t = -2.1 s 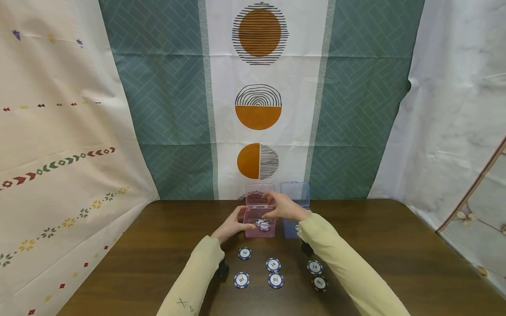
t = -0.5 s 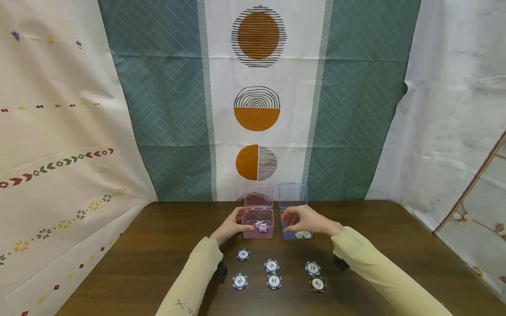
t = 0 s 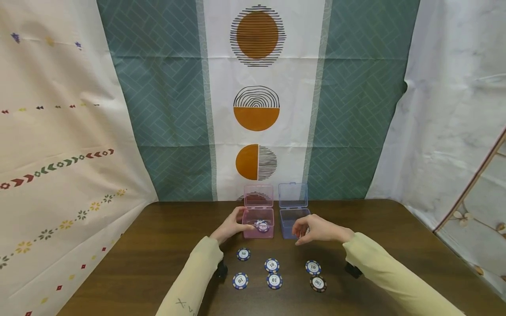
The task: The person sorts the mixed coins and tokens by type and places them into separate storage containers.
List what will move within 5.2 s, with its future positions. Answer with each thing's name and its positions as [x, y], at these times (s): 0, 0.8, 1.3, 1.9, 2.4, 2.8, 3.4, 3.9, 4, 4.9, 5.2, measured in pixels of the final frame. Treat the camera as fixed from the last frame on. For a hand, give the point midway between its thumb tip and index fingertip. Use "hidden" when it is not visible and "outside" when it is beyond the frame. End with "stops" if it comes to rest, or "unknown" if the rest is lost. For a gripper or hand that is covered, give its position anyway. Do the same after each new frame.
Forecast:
blue and white poker chip: [313, 267] [313, 267] [313, 267] [313, 267] [311, 262] [310, 260] [302, 244] [290, 232] [287, 230] [270, 216] [265, 212]
right hand: [293, 241] [306, 259] [311, 265] [310, 266] [309, 263] [307, 261] [299, 246] [287, 234] [284, 232] [267, 218] [262, 215]

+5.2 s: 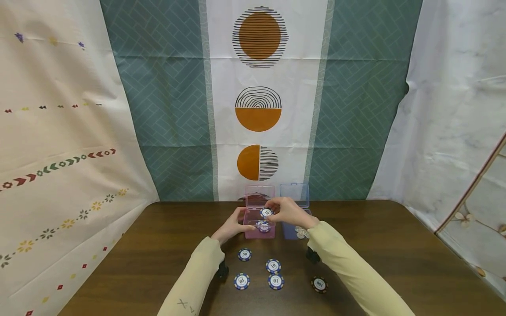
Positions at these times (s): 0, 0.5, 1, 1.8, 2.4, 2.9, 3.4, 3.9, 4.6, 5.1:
blue and white poker chip: [266, 212] [265, 212] [263, 230] stops
black and white poker chip: [319, 284] [319, 284] [319, 284] [319, 284] [319, 284] [319, 284] [319, 284] [320, 284] [315, 275] [308, 267]
right hand: [263, 215] [261, 214] [261, 206] [267, 212] [281, 234] [293, 251] [308, 270] [315, 279] [312, 276] [306, 269]

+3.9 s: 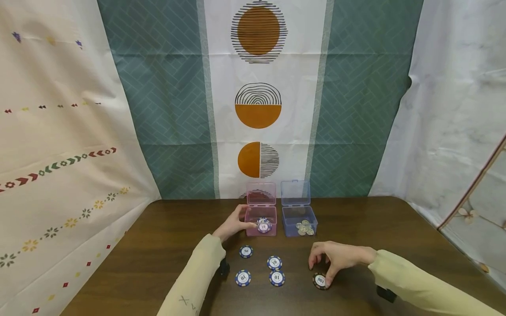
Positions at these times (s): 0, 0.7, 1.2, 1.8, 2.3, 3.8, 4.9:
black and white poker chip: [320, 281] [315, 273] [309, 264] [297, 245] [287, 224] [265, 208] [260, 229]
right hand: [315, 277] [312, 273] [306, 266] [294, 247] [284, 227] [261, 210] [262, 214]

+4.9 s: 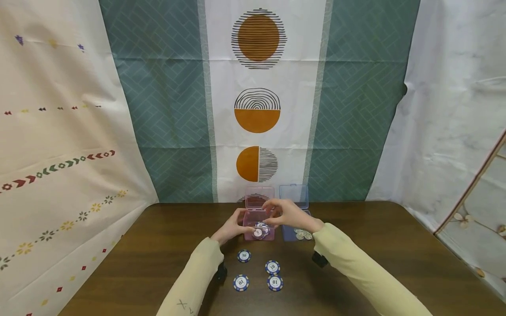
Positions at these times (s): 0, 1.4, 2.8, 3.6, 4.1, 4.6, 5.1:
blue and white poker chip: [273, 267] [273, 267] [272, 264] [270, 257] [271, 239] [271, 220] [265, 210]
right hand: [261, 218] [271, 257] [270, 265] [268, 259] [269, 241] [269, 222] [263, 213]

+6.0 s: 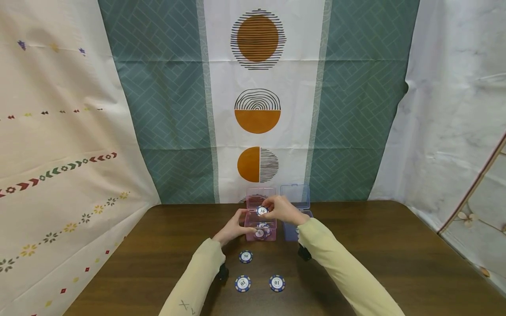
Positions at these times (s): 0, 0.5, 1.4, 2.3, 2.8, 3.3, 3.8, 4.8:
blue and white poker chip: [277, 284] [277, 284] [277, 284] [277, 284] [277, 284] [276, 282] [275, 280] [271, 262]
right hand: [259, 213] [260, 205] [264, 225] [270, 259] [271, 270] [272, 279] [271, 281] [268, 265]

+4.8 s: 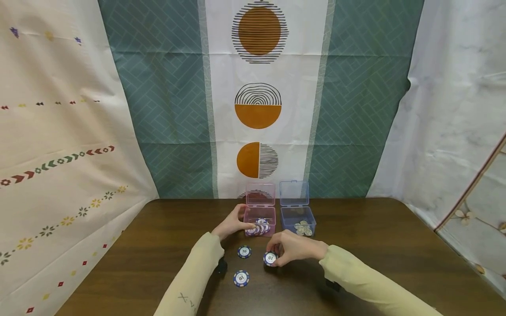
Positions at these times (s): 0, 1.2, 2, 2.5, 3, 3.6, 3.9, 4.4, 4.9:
blue and white poker chip: [270, 258] [263, 221] [260, 205] [258, 206] [256, 219] [256, 219] [256, 219] [256, 219] hidden
right hand: [267, 261] [261, 222] [258, 207] [256, 209] [257, 207] [258, 205] [254, 209] [252, 218] [248, 232]

